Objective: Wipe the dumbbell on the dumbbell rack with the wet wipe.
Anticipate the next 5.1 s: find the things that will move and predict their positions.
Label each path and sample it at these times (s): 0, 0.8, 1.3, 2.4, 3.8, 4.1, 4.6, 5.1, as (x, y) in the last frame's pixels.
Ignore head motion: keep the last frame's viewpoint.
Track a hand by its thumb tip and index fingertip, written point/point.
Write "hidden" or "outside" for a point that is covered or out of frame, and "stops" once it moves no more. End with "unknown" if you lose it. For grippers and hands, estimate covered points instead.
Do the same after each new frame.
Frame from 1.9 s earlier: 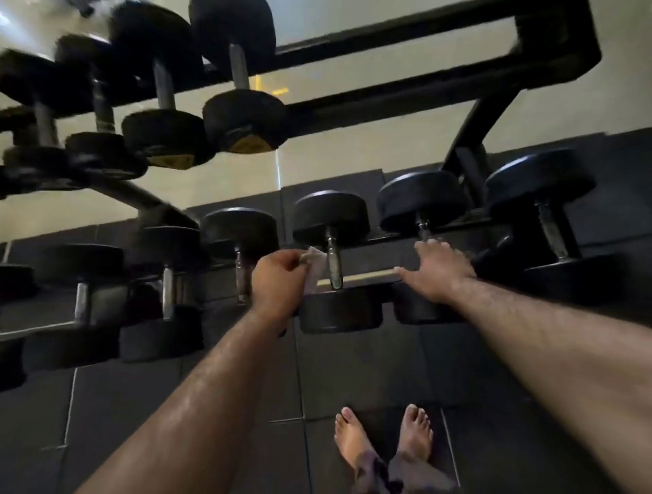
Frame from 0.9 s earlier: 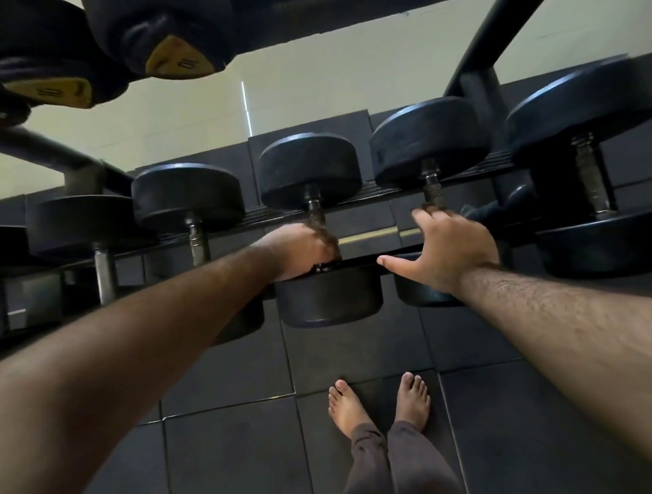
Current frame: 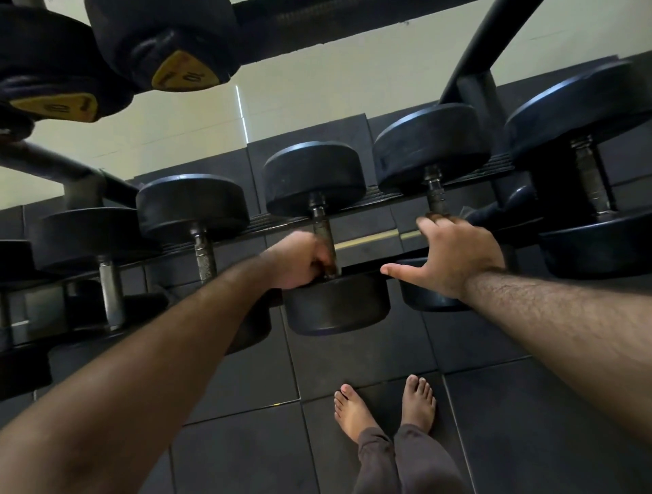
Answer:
white wet wipe: hidden hidden (312, 244) hidden (312, 215) hidden hidden hidden
left hand: (314, 265)/(331, 268) (310, 235)/(319, 231) (301, 231)/(311, 232) (315, 248)/(327, 228) (308, 217)/(313, 220) (354, 249)/(361, 247) (453, 184)/(456, 183) (456, 202)/(462, 200)
right hand: (376, 265)/(421, 220) (378, 263)/(424, 216) (375, 263)/(419, 220) (375, 260)/(422, 218) (377, 263)/(421, 223) (394, 265)/(420, 218) (584, 213)/(603, 159) (590, 213)/(596, 166)

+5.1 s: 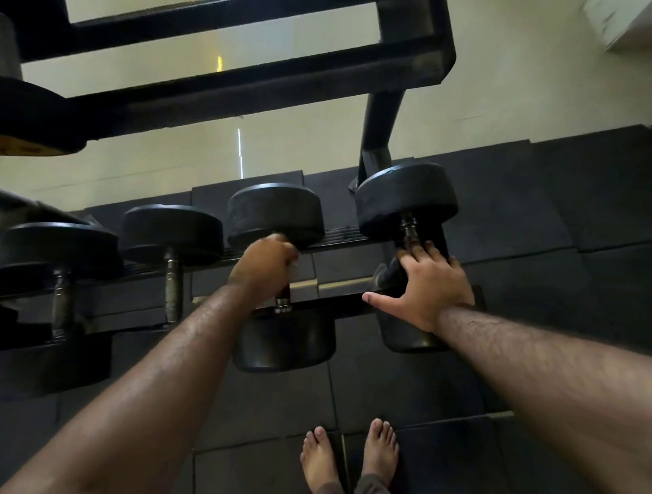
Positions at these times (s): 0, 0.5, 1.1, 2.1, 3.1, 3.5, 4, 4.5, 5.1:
white wet wipe: hidden hidden (279, 296) (263, 294) (262, 290) (261, 288) (287, 298) (402, 234) hidden
left hand: (283, 266)/(295, 265) (292, 266)/(296, 267) (275, 295)/(285, 291) (261, 291)/(267, 286) (260, 298)/(273, 298) (251, 286)/(263, 285) (280, 291)/(290, 294) (397, 241)/(402, 236) (424, 238)/(428, 238)
right hand: (359, 291)/(399, 247) (356, 290)/(398, 249) (355, 291)/(398, 253) (357, 290)/(400, 263) (357, 290)/(399, 264) (355, 292)/(395, 264) (356, 297)/(394, 261) (451, 302)/(459, 187) (485, 314)/(450, 200)

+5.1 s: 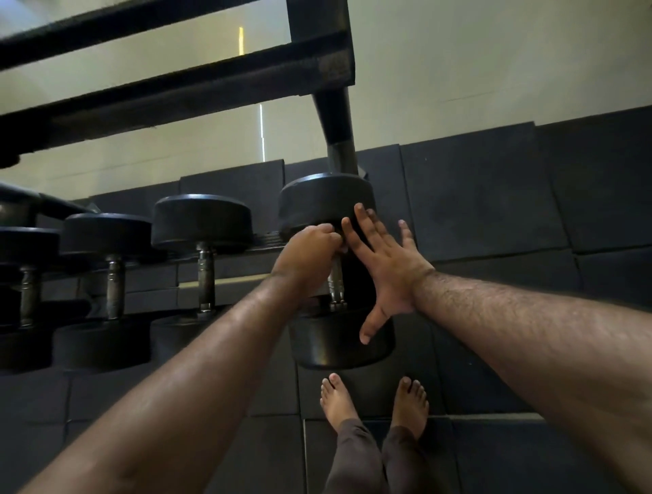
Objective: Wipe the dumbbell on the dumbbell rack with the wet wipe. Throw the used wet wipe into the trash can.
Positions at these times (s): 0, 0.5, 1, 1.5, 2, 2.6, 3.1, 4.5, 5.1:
white wet wipe: hidden hidden hidden hidden hidden (315, 284) (338, 299) (170, 232) hidden
left hand: (330, 255)/(339, 253) (336, 252)/(327, 256) (322, 268)/(326, 263) (316, 302)/(322, 300) (330, 265)/(332, 262) (297, 295)/(310, 294) (325, 288)/(334, 295) (164, 260)/(164, 233) unknown
right hand: (358, 343)/(348, 219) (359, 342)/(349, 219) (358, 343)/(349, 220) (359, 343)/(349, 220) (358, 342)/(348, 221) (359, 341)/(350, 221) (361, 341)/(349, 221) (227, 276)/(192, 123) unknown

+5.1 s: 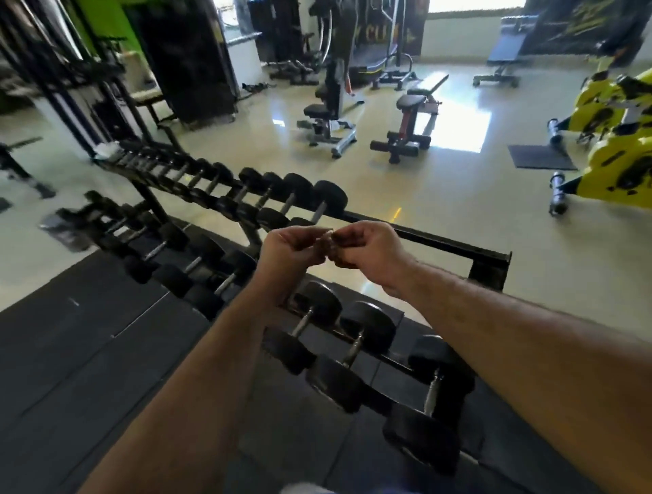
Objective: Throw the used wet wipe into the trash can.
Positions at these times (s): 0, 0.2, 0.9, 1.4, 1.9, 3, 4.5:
white wet wipe: (328, 240) (255, 243) (45, 240) outside hidden hidden hidden
left hand: (326, 248)/(328, 234) (252, 240)/(252, 236) (43, 244)/(45, 247) outside outside outside (1, 178)/(6, 179)
right hand: (336, 258)/(333, 242) (265, 249)/(262, 233) (48, 250)/(42, 240) (21, 223)/(16, 221) outside/(5, 208) outside/(10, 182) (15, 175)/(29, 177)

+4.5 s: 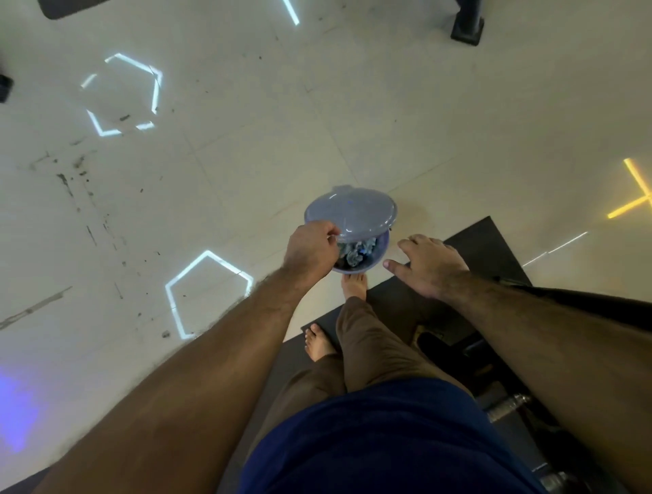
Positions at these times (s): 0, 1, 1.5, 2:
left hand: (329, 236)/(335, 233) outside outside outside
right hand: (382, 261)/(399, 244) outside outside outside

